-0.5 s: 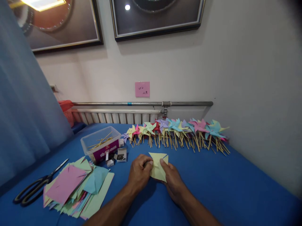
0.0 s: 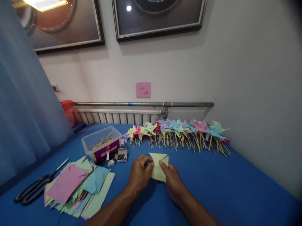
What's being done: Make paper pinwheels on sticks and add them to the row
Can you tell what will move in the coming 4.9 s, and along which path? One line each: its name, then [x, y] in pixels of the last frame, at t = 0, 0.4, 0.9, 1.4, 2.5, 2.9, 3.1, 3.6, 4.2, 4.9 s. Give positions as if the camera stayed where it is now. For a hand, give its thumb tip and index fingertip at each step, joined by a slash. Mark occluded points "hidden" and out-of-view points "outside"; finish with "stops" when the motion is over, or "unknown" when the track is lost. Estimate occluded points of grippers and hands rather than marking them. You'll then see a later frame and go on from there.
pale yellow pinwheel paper: [159, 166] [158, 166] [157, 165] [155, 168] [154, 169] [155, 170] [156, 172] stops
left hand: [151, 162]/[154, 164] [152, 163]/[154, 165] [154, 159]/[151, 164] [154, 164]/[151, 166] [155, 166]/[149, 167] stops
right hand: [157, 159]/[154, 162] [155, 163]/[155, 161] [155, 163]/[154, 161] [152, 165]/[150, 164] [153, 165]/[152, 165] [159, 159]/[156, 161] [158, 160]/[158, 164] [154, 164]/[156, 166] stops

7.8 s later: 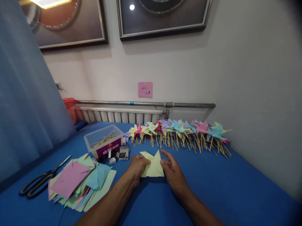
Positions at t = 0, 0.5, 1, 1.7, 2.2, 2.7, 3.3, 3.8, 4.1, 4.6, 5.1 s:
right hand: [160, 160]/[158, 152] [156, 162]/[155, 166] [156, 163]/[159, 167] [157, 164]/[159, 168] [158, 165]/[160, 168] [157, 164]/[158, 168] [156, 166]/[158, 169] [157, 163]/[158, 168] [157, 163]/[159, 168] [158, 164]/[160, 167] [158, 164]/[160, 166]

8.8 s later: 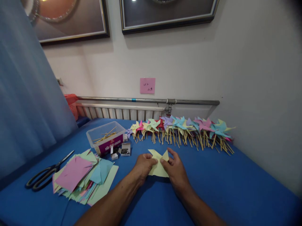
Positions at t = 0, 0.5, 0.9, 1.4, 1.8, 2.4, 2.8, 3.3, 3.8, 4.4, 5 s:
pale yellow pinwheel paper: [159, 163] [158, 164] [158, 164] [151, 156] [153, 155] [156, 157] [157, 157] [157, 157] [158, 159] stops
left hand: [160, 160]/[156, 161] [159, 162]/[155, 162] [161, 162]/[155, 161] [151, 153]/[146, 153] [154, 155]/[149, 155] [156, 157]/[154, 158] [157, 158]/[155, 159] [157, 158]/[156, 159] [159, 159]/[158, 159] [159, 159]/[154, 161] [159, 158]/[154, 161]
right hand: [160, 157]/[165, 149] [159, 160]/[162, 154] [159, 159]/[162, 154] [157, 167]/[154, 157] [157, 161]/[156, 163] [159, 160]/[161, 167] [159, 160]/[161, 167] [159, 159]/[161, 165] [158, 159]/[156, 157] stops

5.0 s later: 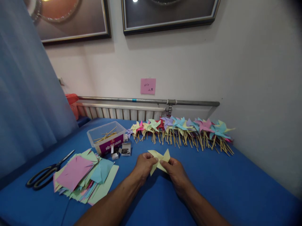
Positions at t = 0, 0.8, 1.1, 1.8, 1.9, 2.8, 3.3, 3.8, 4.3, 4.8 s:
small open box of pins: [126, 150] [126, 150] [126, 150] [126, 150] [126, 150] [126, 150] [126, 150] [126, 150] [126, 150] [131, 155]
left hand: [160, 159]/[154, 161] [161, 160]/[156, 162] [160, 161]/[156, 163] [158, 161]/[156, 162] [158, 161]/[156, 162] [153, 152]/[151, 155] [110, 130]/[110, 132] unknown

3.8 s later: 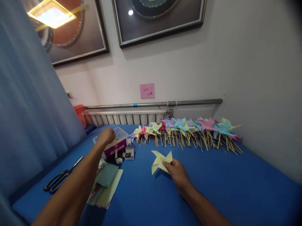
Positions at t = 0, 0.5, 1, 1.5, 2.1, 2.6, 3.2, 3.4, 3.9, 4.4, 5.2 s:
small open box of pins: [129, 154] [129, 154] [134, 158] [134, 158] [134, 159] [131, 158] stops

